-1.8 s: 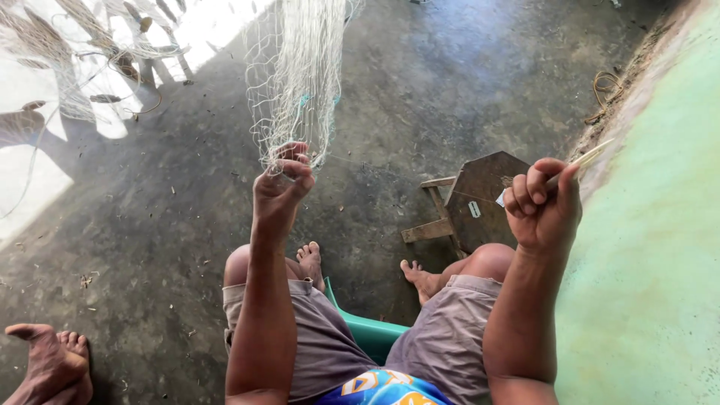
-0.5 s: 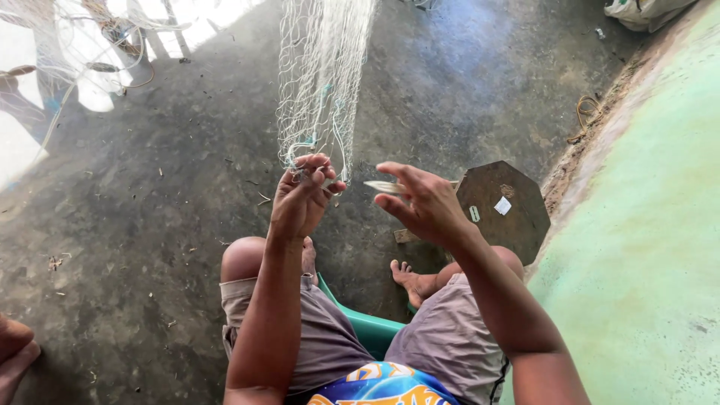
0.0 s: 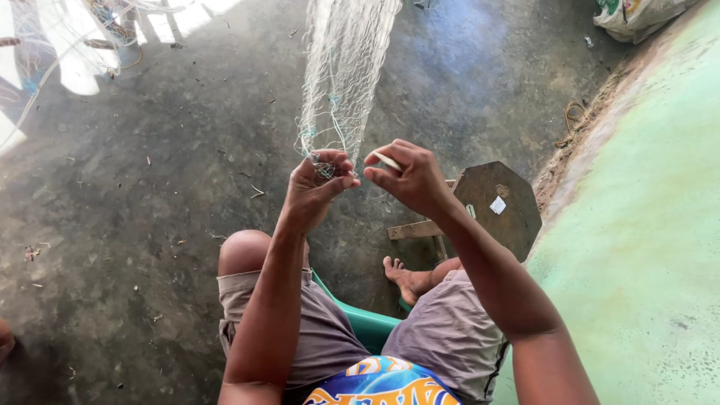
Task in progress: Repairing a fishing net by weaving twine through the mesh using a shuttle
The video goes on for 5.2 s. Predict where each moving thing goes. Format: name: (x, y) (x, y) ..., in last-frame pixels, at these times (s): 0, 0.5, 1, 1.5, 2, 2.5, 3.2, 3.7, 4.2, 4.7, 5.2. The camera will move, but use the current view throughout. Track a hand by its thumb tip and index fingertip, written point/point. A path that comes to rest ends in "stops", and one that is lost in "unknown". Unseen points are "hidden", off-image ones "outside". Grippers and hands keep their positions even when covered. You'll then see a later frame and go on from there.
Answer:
white fishing net: (343, 77) (341, 78) (346, 83) (346, 92) (348, 92) (350, 96) (348, 99) (346, 99) (356, 99) (349, 99) (341, 92)
pale netting shuttle with twine: (389, 162) (383, 168) (399, 163) (394, 174) (402, 171) (400, 169) (397, 167) (399, 168) (401, 169) (400, 169) (390, 169)
left hand: (351, 182)/(343, 155) (354, 182)/(348, 157) (356, 179)/(347, 157) (364, 183)/(352, 163) (363, 177)/(349, 162) (363, 183)/(350, 166) (348, 165)/(339, 159) (353, 177)/(349, 170) (354, 189)/(349, 187) (319, 158)/(343, 153) (343, 173)/(341, 170)
right hand: (364, 174)/(367, 164) (358, 174)/(359, 171) (370, 168)/(370, 160) (366, 182)/(365, 179) (369, 180)/(367, 182) (372, 179)/(370, 179) (371, 177)/(369, 177) (374, 178)/(372, 177) (377, 176)/(374, 177) (376, 181)/(371, 180) (363, 179)/(361, 177)

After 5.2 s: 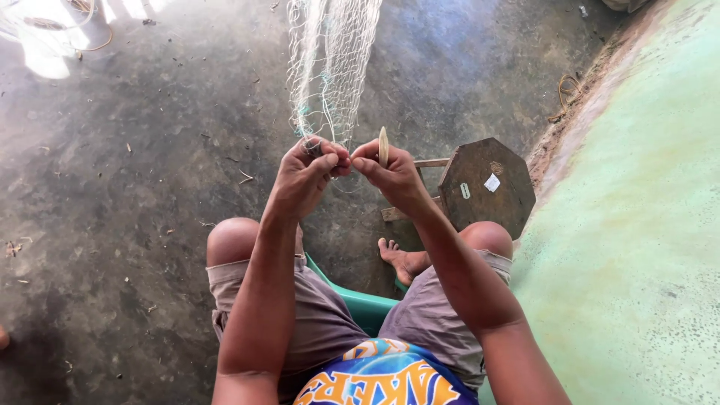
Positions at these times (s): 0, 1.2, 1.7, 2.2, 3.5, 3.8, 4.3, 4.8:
white fishing net: (330, 68) (326, 60) (333, 63) (326, 70) (326, 61) (325, 56) (322, 62) (303, 61)
pale netting shuttle with twine: (384, 150) (371, 132) (381, 147) (375, 156) (357, 150) (337, 174) (424, 102) (434, 139)
small metal scissors: (315, 151) (321, 155) (327, 160) (316, 150) (318, 149) (315, 150) (312, 154) (305, 161)
left hand: (335, 155)/(332, 152) (327, 151)/(326, 148) (334, 154)/(333, 152) (347, 160)/(334, 154) (340, 157)/(337, 139) (335, 160)/(331, 144) (325, 148)/(323, 143) (296, 135)/(302, 150)
right hand: (356, 161)/(354, 158) (362, 150)/(369, 129) (352, 163)/(352, 162) (352, 167)/(352, 173) (351, 153)/(356, 149) (336, 175)/(345, 156) (423, 105)/(398, 100) (427, 149)/(428, 133)

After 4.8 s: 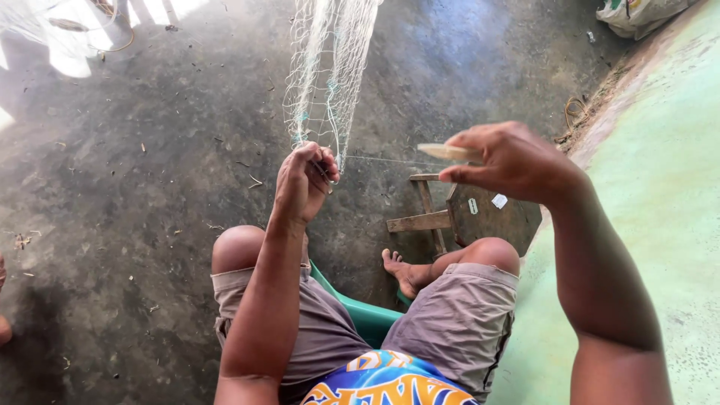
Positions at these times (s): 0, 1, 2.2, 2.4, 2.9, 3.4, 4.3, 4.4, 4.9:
white fishing net: (326, 73) (322, 66) (348, 19) (347, 15) (351, 56) (362, 48) (362, 47) (361, 45) (363, 52)
pale netting shuttle with twine: (452, 153) (416, 61) (231, 105) (263, 87) (389, 133) (378, 142) (412, 199) (398, 211) (378, 251)
small metal scissors: (322, 169) (305, 153) (317, 145) (317, 144) (330, 142) (342, 144) (340, 135) (341, 136) (341, 144)
left hand: (314, 144)/(320, 158) (335, 153)/(313, 154) (348, 146)/(330, 153) (351, 150)/(331, 153) (362, 147)/(343, 149) (369, 153)/(352, 152) (373, 142)/(352, 145) (371, 142)/(350, 144) (371, 154)/(351, 153)
right hand: (445, 162)/(446, 147) (409, 74)/(432, 86) (240, 86)/(264, 89) (265, 117)/(258, 74) (385, 138)/(392, 131) (374, 144)/(371, 137) (399, 200)/(391, 191) (382, 214)/(377, 206) (368, 249)/(361, 244)

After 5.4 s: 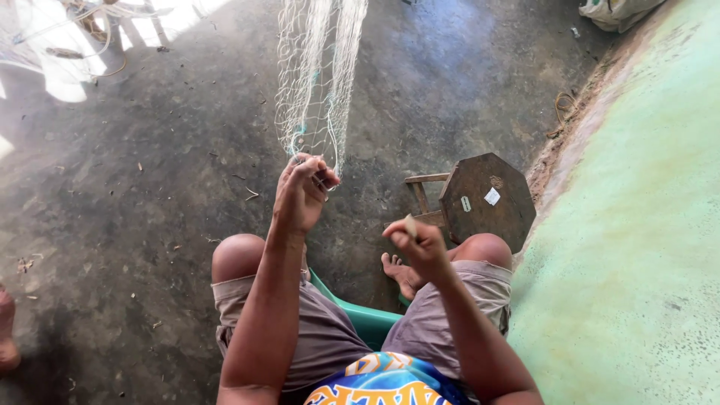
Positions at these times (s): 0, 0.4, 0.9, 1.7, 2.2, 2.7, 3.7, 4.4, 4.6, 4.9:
white fishing net: (318, 79) (316, 71) (319, 67) (320, 61) (323, 54) (328, 58) (328, 72) (320, 73) (322, 74) (329, 73)
pale netting shuttle with twine: (411, 228) (447, 175) (461, 88) (385, 113) (383, 96) (385, 100) (337, 233) (373, 149) (357, 147) (348, 166)
small metal scissors: (314, 177) (301, 160) (304, 159) (306, 144) (310, 137) (313, 140) (322, 169) (314, 165) stops
left hand: (316, 160)/(313, 166) (333, 161)/(316, 164) (337, 156)/(318, 164) (341, 142)/(323, 149) (345, 131)/(328, 140) (349, 135)/(332, 144) (332, 161)/(331, 168) (325, 163)/(323, 168) stops
right hand: (394, 235)/(385, 236) (422, 187)/(414, 186) (424, 108)/(418, 109) (364, 126)/(360, 133) (365, 101)/(364, 111) (369, 104)/(369, 115) (331, 230)/(323, 226) (372, 157)/(368, 143) (359, 154)/(358, 142) (352, 171)/(355, 160)

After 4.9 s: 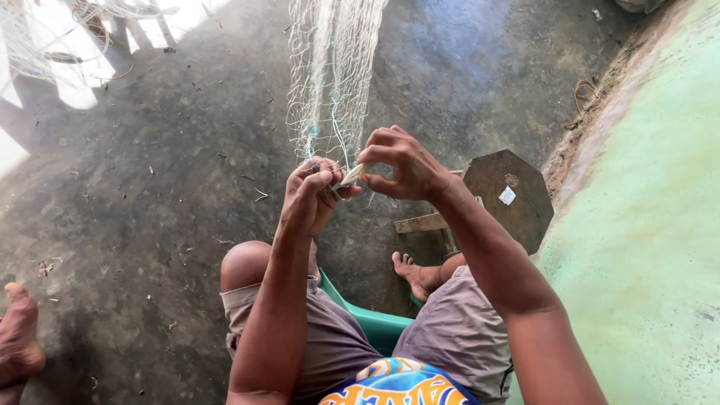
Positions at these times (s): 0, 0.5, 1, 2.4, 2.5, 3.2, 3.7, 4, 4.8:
white fishing net: (332, 79) (329, 73) (330, 76) (329, 77) (328, 78) (326, 76) (324, 77) (325, 76) (305, 74)
pale netting shuttle with twine: (353, 175) (391, 193) (375, 166) (468, 182) (488, 167) (514, 42) (562, 33) (597, 42) (407, 153)
small metal scissors: (318, 174) (316, 167) (321, 172) (323, 170) (324, 170) (311, 162) (314, 161) (314, 159) (304, 157)
left hand: (328, 173)/(329, 176) (330, 166)/(332, 169) (329, 164)/(335, 166) (333, 161)/(333, 164) (333, 163)/(331, 165) (331, 168)/(326, 167) (346, 163)/(329, 164) (346, 162)/(327, 168) (321, 160)/(317, 160)
right hand: (358, 181)/(360, 169) (372, 200)/(371, 181) (379, 176)/(377, 161) (474, 192)/(453, 178) (496, 175)/(480, 164) (541, 25)/(515, 14) outside/(576, 15) outside/(636, 18) (409, 159)/(415, 147)

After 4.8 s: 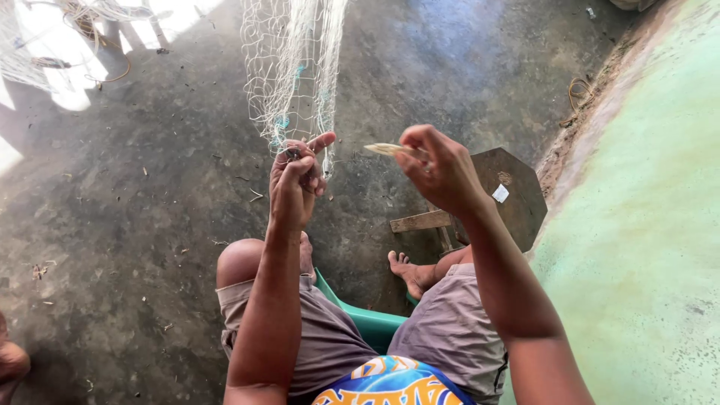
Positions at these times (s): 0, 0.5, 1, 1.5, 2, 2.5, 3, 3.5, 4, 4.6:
white fishing net: (294, 73) (299, 71) (313, 68) (291, 71) (289, 70) (298, 70) (300, 67) (312, 61) (323, 59) (312, 64)
pale netting shuttle with twine: (396, 151) (358, 135) (350, 152) (404, 247) (346, 317) (351, 275) (363, 184) (356, 158) (354, 161) (437, 142)
small metal scissors: (294, 155) (299, 156) (308, 162) (288, 158) (284, 161) (292, 167) (293, 158) (303, 156) (315, 158) (306, 156)
left hand: (311, 158)/(307, 158) (316, 163)/(311, 161) (324, 168)/(322, 165) (308, 159)/(305, 158) (313, 161)/(304, 153) (325, 166)/(314, 161) (328, 163)/(315, 153) (340, 161)/(325, 150) (347, 167)/(333, 154) (340, 155)/(325, 144)
right hand: (399, 156)/(404, 145) (363, 138)/(366, 128) (353, 158)/(351, 143) (379, 240)/(368, 222) (333, 319)/(322, 315) (347, 287)/(326, 290) (371, 189)/(354, 187) (358, 159)/(354, 154) (345, 171)/(352, 142) (429, 143)/(418, 138)

